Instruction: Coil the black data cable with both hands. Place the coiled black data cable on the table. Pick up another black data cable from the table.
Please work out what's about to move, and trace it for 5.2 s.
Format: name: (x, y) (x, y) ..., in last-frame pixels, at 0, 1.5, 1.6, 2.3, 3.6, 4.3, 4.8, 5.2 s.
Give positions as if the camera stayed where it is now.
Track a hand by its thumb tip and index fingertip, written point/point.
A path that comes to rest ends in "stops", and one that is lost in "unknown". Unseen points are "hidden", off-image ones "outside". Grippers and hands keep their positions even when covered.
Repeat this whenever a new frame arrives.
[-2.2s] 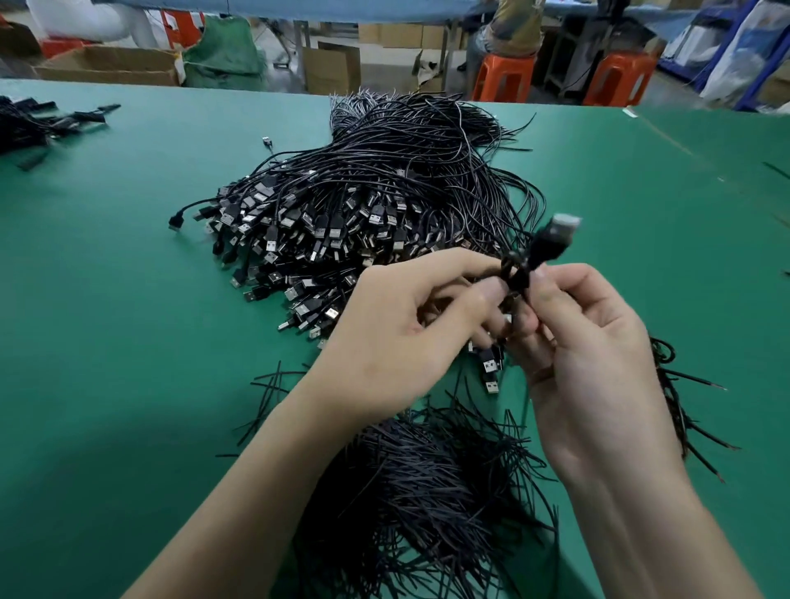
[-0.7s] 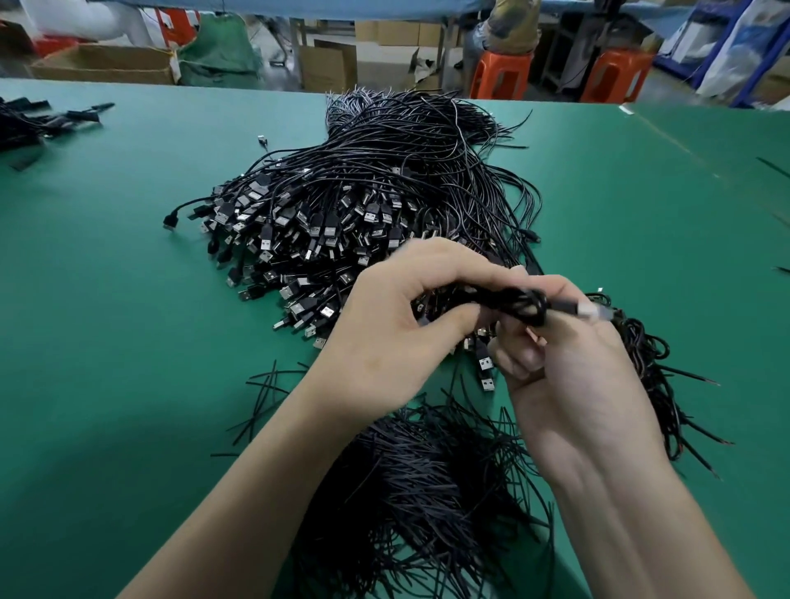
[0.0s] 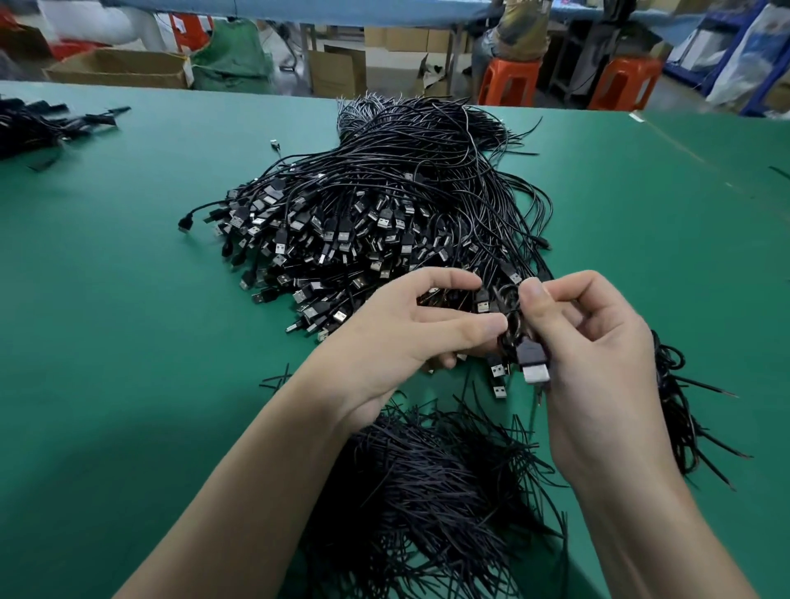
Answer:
black USB data cable: (516, 324) (511, 291) (521, 298) (544, 305) hidden hidden hidden hidden
black USB data cable: hidden hidden hidden hidden (443, 251) (375, 180) (489, 174) (514, 250)
left hand: (501, 329)/(486, 286) (509, 312)/(517, 303) (508, 308)/(514, 298) (472, 300)/(510, 286) (451, 250)/(426, 269) (373, 177)/(365, 171) (488, 174)/(475, 175) (533, 192)/(511, 173)
right hand: (529, 279)/(536, 306) (534, 279)/(544, 304) (540, 273)/(548, 302) (540, 282)/(540, 287) (510, 299)/(494, 294) (521, 299)/(502, 297) (505, 290)/(476, 300) (528, 257)/(466, 328)

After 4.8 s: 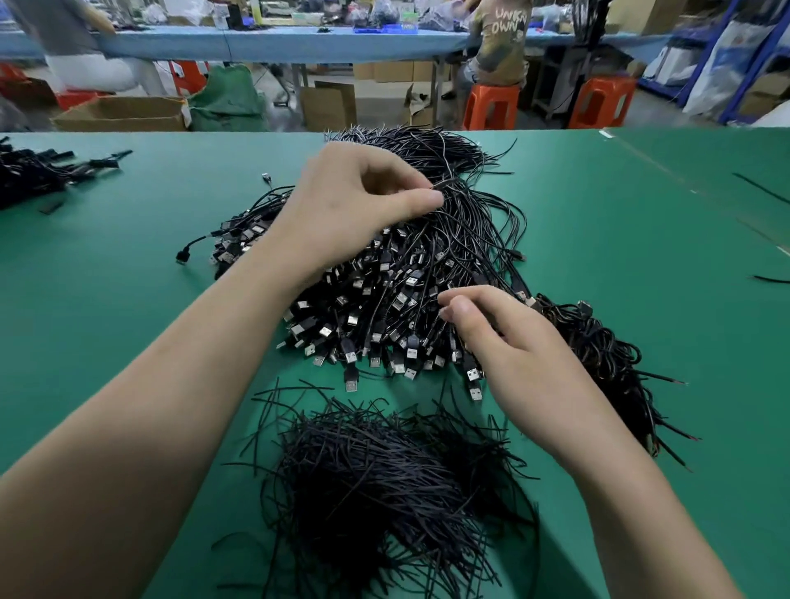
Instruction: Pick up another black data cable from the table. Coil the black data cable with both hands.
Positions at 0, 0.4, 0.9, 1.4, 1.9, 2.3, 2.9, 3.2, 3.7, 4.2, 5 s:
black USB data cable: (442, 198) (457, 262) (478, 272) (532, 319) (459, 383) (428, 329) (500, 318) (477, 285) (409, 323) (422, 357) (407, 317)
left hand: (441, 198)/(430, 199) (471, 213)/(452, 197) (446, 299)/(485, 297) (483, 354)/(474, 375) (431, 316)/(467, 351) (429, 304)/(406, 328) (455, 367)/(440, 396) (431, 343)/(417, 375) (398, 273)/(400, 276) (420, 307)/(412, 324) (405, 279)/(414, 283)
right hand: (457, 297)/(436, 308) (469, 267)/(419, 330) (512, 253)/(515, 287) (542, 251)/(486, 260) (486, 256)/(455, 290) (439, 297)/(418, 376) (535, 255)/(490, 256) (454, 292)/(429, 319) (403, 334)/(403, 387) (410, 315)/(374, 360) (413, 303)/(408, 328)

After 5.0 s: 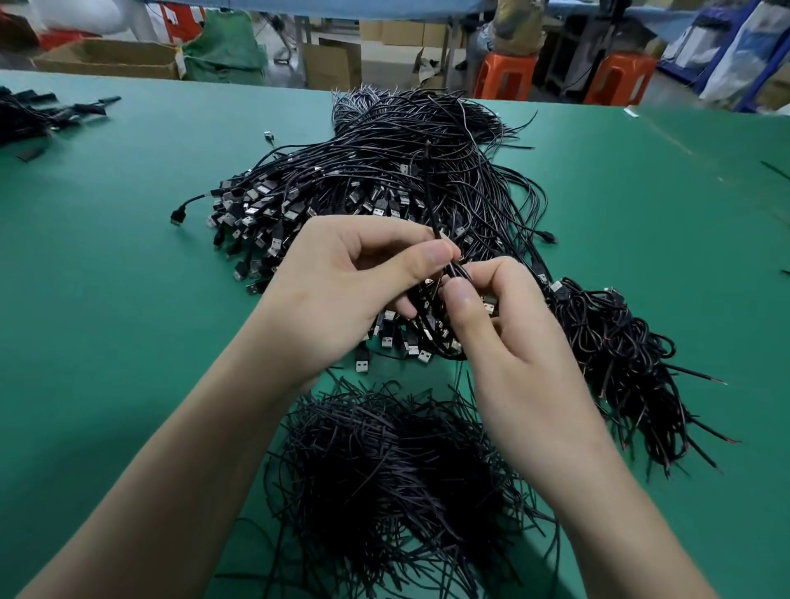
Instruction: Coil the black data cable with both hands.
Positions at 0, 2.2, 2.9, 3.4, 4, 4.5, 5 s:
black USB data cable: (444, 296) (497, 302) (455, 318) (456, 309) (472, 274) (483, 269) (484, 269)
black twist tie: hidden hidden hidden hidden hidden (396, 428) (397, 358)
right hand: (454, 281)/(444, 308) (503, 252)/(470, 282) (443, 300)/(439, 365) (450, 297)/(436, 351) (469, 285)/(473, 335) (482, 279)/(477, 330) (484, 281)/(477, 332)

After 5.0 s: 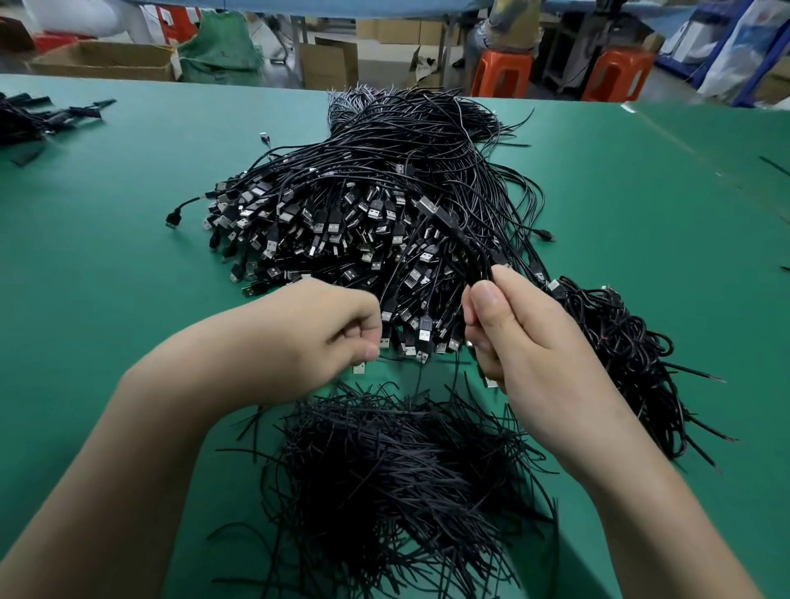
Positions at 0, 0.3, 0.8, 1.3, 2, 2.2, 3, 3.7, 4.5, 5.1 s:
black USB data cable: (478, 269) (471, 265) (502, 252) (531, 240) (477, 262) (483, 261) (467, 286) (456, 280) (484, 286) (484, 280)
black twist tie: (393, 359) (406, 315) (443, 320) (464, 280) (466, 278) (471, 271) (477, 299) (471, 275) (494, 275) (491, 280)
left hand: (377, 346)/(365, 357) (402, 305)/(396, 329) (418, 328)/(422, 341) (444, 288)/(450, 267) (453, 292)/(465, 282) (441, 273)/(468, 274) (457, 297)/(479, 296) (453, 271)/(459, 310) (483, 286)/(495, 293) (491, 305)/(479, 258)
right hand: (477, 281)/(471, 332) (466, 282)/(462, 333) (496, 262)/(463, 306) (525, 250)/(494, 295) (475, 273)/(469, 329) (482, 270)/(468, 325) (463, 290)/(471, 364) (450, 289)/(435, 351) (508, 262)/(510, 283) (504, 264)/(502, 282)

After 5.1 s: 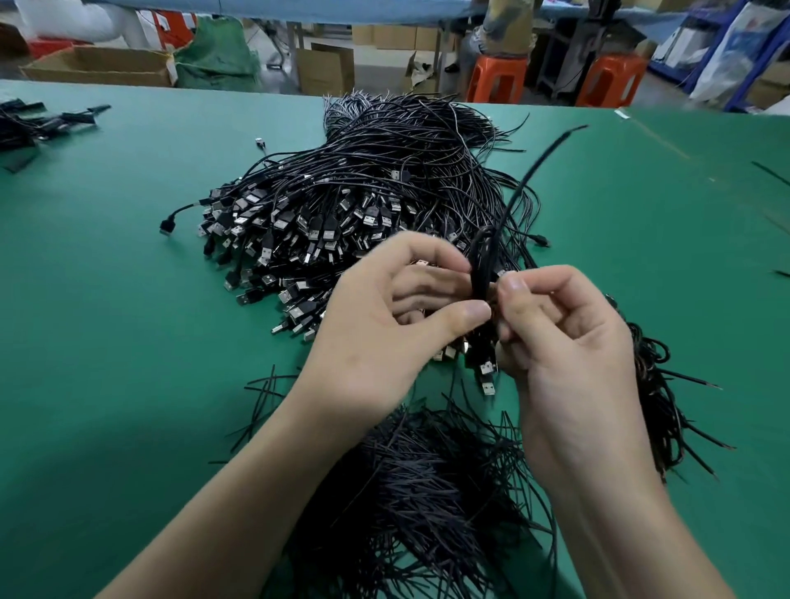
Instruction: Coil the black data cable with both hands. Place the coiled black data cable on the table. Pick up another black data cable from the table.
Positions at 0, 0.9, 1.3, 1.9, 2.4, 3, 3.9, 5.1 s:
black USB data cable: (481, 290) (482, 303) (470, 311) (481, 294) (475, 320) (572, 339) (572, 339) hidden
black USB data cable: hidden hidden hidden hidden hidden hidden (523, 294) (340, 183)
black twist tie: (489, 290) (485, 304) (479, 308) (478, 305) (476, 313) hidden hidden hidden
left hand: (488, 316)/(476, 268) (483, 327)/(462, 267) (450, 312)/(491, 288) (475, 328)/(478, 262) (444, 302)/(478, 295) (435, 313)/(446, 306) (527, 300)/(508, 323) (336, 184)/(329, 177)
right hand: (501, 274)/(500, 292) (497, 278)/(499, 298) (479, 310)/(480, 302) (495, 283)/(495, 300) (467, 299)/(468, 300) (595, 292)/(590, 296) (606, 269)/(599, 280) (514, 305)/(511, 307)

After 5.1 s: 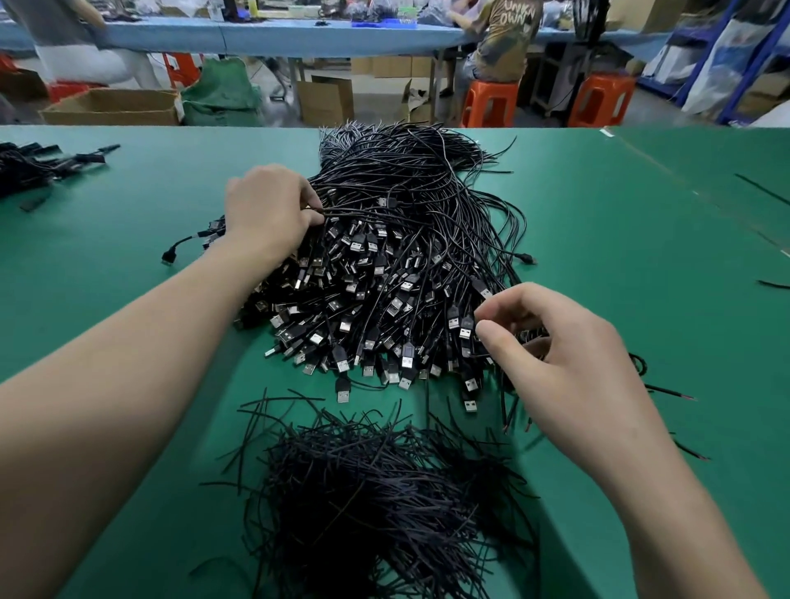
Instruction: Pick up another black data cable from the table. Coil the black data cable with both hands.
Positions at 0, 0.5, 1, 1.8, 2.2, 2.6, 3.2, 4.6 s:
black USB data cable: (327, 212) (307, 211) (433, 204) (456, 332) (507, 311) (468, 297) (447, 355) (448, 377)
left hand: (323, 214)/(317, 208) (297, 212)/(295, 219) (429, 208)/(426, 191) (448, 344)/(441, 362) (486, 334)/(468, 370) (431, 309)/(474, 314) (430, 283)/(423, 300) (434, 333)/(437, 340)
right hand: (481, 325)/(477, 328) (469, 330)/(464, 333) (488, 293)/(452, 321) (478, 290)/(451, 347) (507, 281)/(466, 336) (509, 269)/(482, 289) (446, 316)/(406, 395) (427, 356)/(384, 383)

